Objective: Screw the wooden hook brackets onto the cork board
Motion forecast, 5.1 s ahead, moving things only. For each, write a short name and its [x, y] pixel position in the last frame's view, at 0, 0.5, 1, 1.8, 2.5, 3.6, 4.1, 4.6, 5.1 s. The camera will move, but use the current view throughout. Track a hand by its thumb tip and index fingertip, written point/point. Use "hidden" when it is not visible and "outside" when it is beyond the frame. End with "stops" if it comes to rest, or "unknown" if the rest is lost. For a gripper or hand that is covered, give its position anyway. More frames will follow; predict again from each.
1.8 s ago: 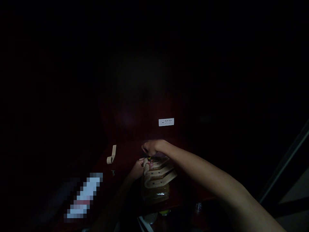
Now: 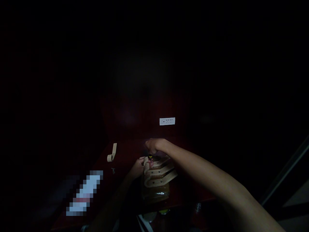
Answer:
right hand: [153, 155]/[150, 153] [152, 157]/[151, 153] [148, 156]/[151, 153] [147, 155]/[152, 154] [150, 155]/[152, 152] [148, 155]/[147, 152] [149, 156]/[150, 154] [151, 157]/[153, 157] [153, 157]/[155, 157]

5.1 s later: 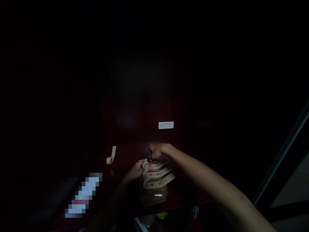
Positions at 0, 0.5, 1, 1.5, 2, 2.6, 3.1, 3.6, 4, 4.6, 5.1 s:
right hand: [153, 160]/[154, 160] [153, 160]/[155, 160] [153, 159]/[152, 158] [151, 158]/[149, 155] [148, 157]/[151, 155] [146, 156]/[150, 154] [146, 153]/[146, 152] stops

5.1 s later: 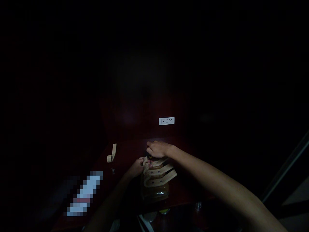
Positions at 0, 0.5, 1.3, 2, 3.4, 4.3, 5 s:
right hand: [147, 149]/[148, 149] [148, 148]/[150, 149] [148, 149]/[149, 149] [150, 149]/[149, 149] [150, 148]/[149, 148] [154, 152]/[151, 151] [151, 156]/[151, 153]

